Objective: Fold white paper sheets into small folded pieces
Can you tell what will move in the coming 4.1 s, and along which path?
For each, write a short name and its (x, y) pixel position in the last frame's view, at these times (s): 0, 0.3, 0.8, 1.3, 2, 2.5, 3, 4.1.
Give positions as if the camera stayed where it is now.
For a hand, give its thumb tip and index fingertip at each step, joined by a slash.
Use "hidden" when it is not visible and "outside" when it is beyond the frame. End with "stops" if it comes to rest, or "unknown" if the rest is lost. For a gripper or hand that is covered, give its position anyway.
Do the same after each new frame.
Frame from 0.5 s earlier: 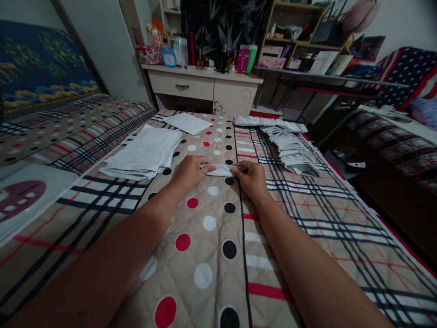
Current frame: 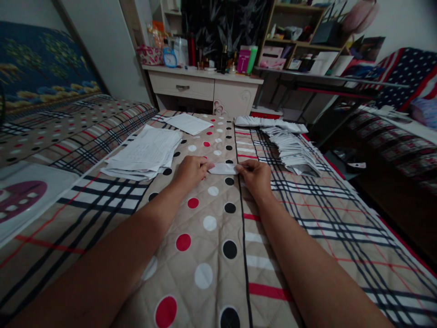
small folded white paper: (223, 169) (224, 164) (223, 166) (227, 166) (302, 173) (303, 171) (294, 171) (304, 168)
left hand: (213, 165)/(210, 171) (214, 163)/(213, 160) (211, 166)/(211, 159) (212, 157)/(209, 161) (208, 155)/(208, 165) (209, 160)/(209, 166) (210, 162)/(210, 169) (151, 167)/(150, 154)
right hand: (236, 167)/(236, 166) (235, 168)/(235, 164) (237, 169)/(233, 163) (241, 167)/(239, 166) (319, 178)/(320, 177) (313, 174)/(318, 172) (303, 181)/(294, 172) (221, 188)/(214, 187)

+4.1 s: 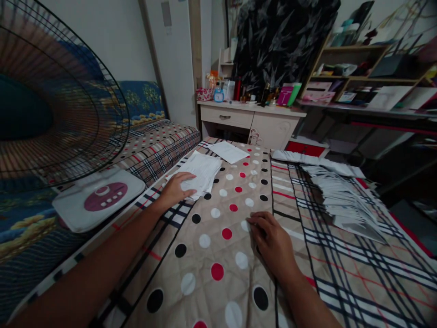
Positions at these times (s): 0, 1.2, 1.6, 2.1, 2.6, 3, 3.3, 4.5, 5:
white paper sheet: (197, 172) (197, 172) (197, 172) (200, 172) (204, 173) (204, 173) (202, 174) (224, 189) (240, 203)
left hand: (196, 189)/(196, 178) (194, 184)/(196, 180) (204, 194)/(205, 188) (204, 196)/(202, 192) (203, 196)/(201, 195) (192, 187)/(189, 175) (193, 186)/(185, 172) (222, 208)/(225, 211) (231, 229)/(239, 230)
right hand: (255, 225)/(247, 222) (254, 225)/(247, 223) (253, 224)/(246, 222) (253, 224)/(247, 222) (253, 224)/(246, 222) (253, 224)/(246, 223) (253, 224)/(246, 222) (260, 224)/(258, 205) (266, 225)/(255, 218)

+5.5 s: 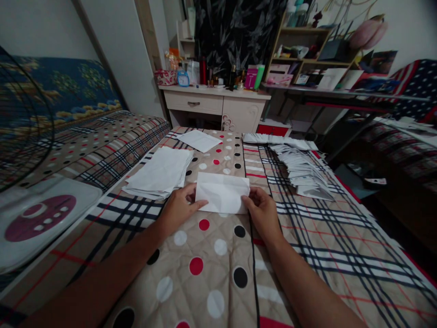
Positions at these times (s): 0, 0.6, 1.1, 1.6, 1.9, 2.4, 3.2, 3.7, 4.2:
white paper sheet: (222, 193) (219, 196) (218, 209) (224, 195) (221, 188) (216, 199) (220, 192) (225, 194) (227, 207)
left hand: (205, 202)/(202, 190) (205, 200)/(191, 171) (203, 192)/(203, 200) (210, 203)/(210, 191) (209, 198)/(207, 194) (211, 201)/(204, 204) (206, 206)/(209, 190) (204, 204)/(210, 206) (197, 206)/(212, 206)
right hand: (243, 196)/(244, 192) (236, 200)/(240, 185) (238, 194)/(240, 207) (241, 192)/(239, 192) (238, 192)/(241, 193) (240, 192)/(237, 191) (236, 203)/(227, 200) (244, 208)/(233, 201) (241, 207)/(246, 213)

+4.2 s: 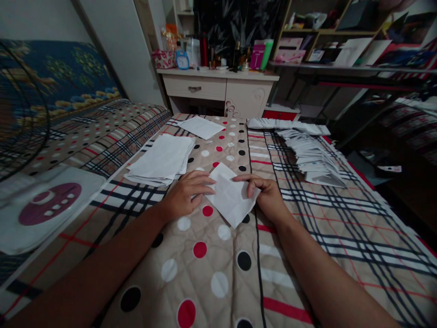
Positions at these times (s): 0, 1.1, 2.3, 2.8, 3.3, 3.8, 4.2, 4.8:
white paper sheet: (231, 193) (219, 186) (221, 185) (224, 185) (226, 181) (227, 183) (226, 183) (230, 185)
left hand: (200, 193)/(215, 193) (204, 197)/(213, 197) (214, 198)/(220, 196) (215, 200)/(222, 199) (213, 197)/(218, 194) (217, 197)/(218, 193) (214, 197)/(223, 198) (217, 202)/(225, 199)
right hand: (245, 193)/(251, 200) (238, 201)/(230, 201) (235, 195)/(228, 189) (249, 186)/(238, 180) (237, 193)/(236, 195) (237, 190)/(237, 186) (236, 191)/(237, 186) (259, 201)/(253, 194)

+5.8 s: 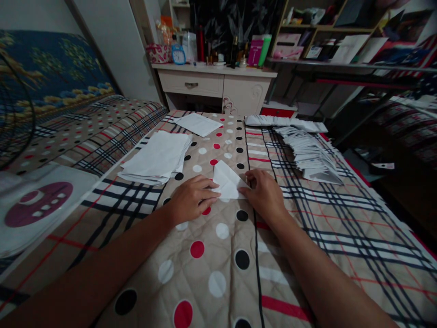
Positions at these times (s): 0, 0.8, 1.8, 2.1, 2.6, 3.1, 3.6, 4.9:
white paper sheet: (227, 182) (232, 181) (226, 183) (227, 183) (230, 188) stops
left hand: (215, 198)/(222, 197) (216, 191)/(226, 180) (222, 187)/(228, 164) (221, 179)/(225, 161) (219, 182)/(222, 174) (219, 183)/(225, 171) (216, 184)/(221, 186) (213, 191)/(214, 177)
right hand: (242, 187)/(244, 175) (196, 228)/(212, 187) (226, 195)/(239, 174) (239, 190)/(244, 171) (243, 180)/(241, 175) (240, 184)/(239, 172) (248, 187)/(241, 187) (253, 185)/(254, 177)

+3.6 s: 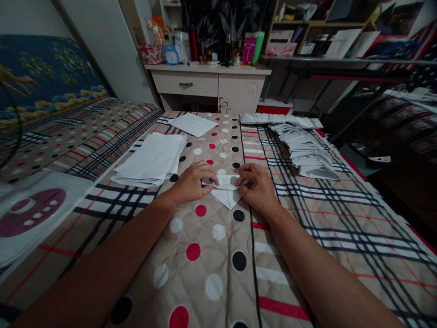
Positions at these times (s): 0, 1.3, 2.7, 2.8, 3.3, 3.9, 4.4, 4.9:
white paper sheet: (227, 190) (228, 189) (227, 166) (227, 169) (226, 173) stops
left hand: (212, 185)/(217, 186) (209, 191)/(210, 177) (197, 165)/(208, 167) (199, 168)/(210, 170) (209, 178)/(211, 178) (209, 171)/(210, 163) (218, 176)/(226, 176) (216, 177)/(223, 160)
right hand: (244, 186)/(237, 186) (249, 184)/(250, 176) (258, 172)/(251, 177) (256, 176)/(249, 180) (245, 182)/(246, 184) (247, 179)/(250, 181) (244, 177)/(243, 175) (240, 179)/(239, 176)

